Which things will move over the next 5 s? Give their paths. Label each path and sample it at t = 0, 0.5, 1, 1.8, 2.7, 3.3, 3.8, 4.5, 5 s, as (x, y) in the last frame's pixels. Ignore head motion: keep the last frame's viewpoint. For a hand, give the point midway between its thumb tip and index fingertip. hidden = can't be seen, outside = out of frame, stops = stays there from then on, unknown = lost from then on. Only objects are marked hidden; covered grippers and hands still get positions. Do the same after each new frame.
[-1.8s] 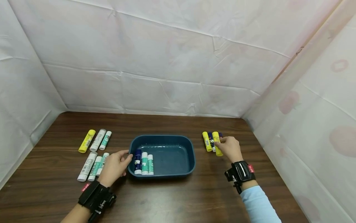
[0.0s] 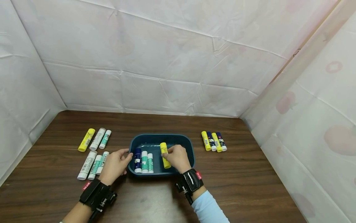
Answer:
yellow glue stick: (165, 155) (156, 160) stops
right hand: (163, 155) (154, 163) (154, 164) (156, 163) (169, 148) (200, 136) (207, 136) (206, 138) (205, 141)

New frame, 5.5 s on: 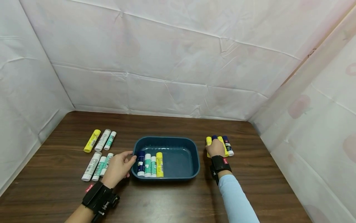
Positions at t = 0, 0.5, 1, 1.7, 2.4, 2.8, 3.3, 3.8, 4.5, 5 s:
yellow glue stick: (210, 147) (209, 148) (207, 148) (200, 147) (187, 154) (177, 159) (169, 163) (166, 164) stops
right hand: (209, 146) (208, 150) (207, 150) (199, 145) (185, 151) (175, 157) (167, 163) (164, 166) (165, 168) (168, 166)

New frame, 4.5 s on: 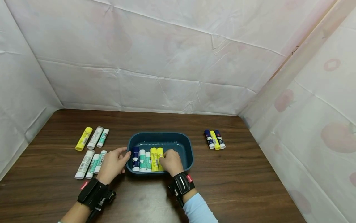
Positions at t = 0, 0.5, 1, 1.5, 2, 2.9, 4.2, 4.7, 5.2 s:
yellow glue stick: (161, 159) (161, 159) (161, 159) (162, 159) (163, 159) (168, 159) stops
right hand: (160, 163) (163, 161) (162, 162) (161, 158) (162, 156) (190, 140) (210, 136) (209, 141) (208, 142)

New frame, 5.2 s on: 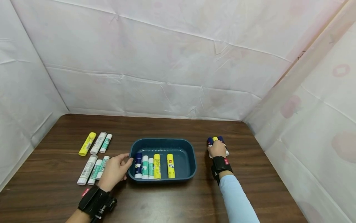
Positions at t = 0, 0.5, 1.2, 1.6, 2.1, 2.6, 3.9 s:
navy blue glue stick: (211, 148) (210, 151) (208, 151) (201, 153) (190, 155) (180, 160) (174, 165)
right hand: (211, 148) (209, 151) (209, 149) (200, 151) (190, 154) (179, 159) (174, 168)

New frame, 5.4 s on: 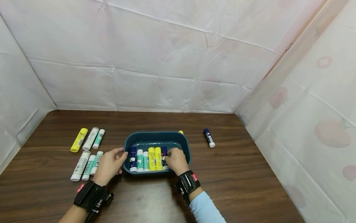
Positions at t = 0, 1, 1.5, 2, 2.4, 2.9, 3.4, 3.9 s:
right hand: (165, 156) (174, 148) (202, 132) (212, 133) (211, 134) (209, 137) (208, 141) (204, 140)

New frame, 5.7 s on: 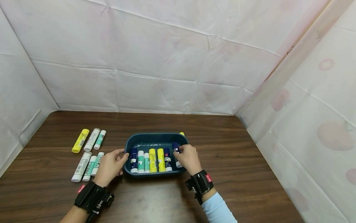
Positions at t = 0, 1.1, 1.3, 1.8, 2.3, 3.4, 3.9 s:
yellow glue stick: (182, 134) (182, 134) (182, 134) (182, 134) (182, 134) (182, 134) (190, 143)
right hand: (175, 152) (171, 160) (170, 160) (171, 159) (178, 144) (187, 141) (189, 143)

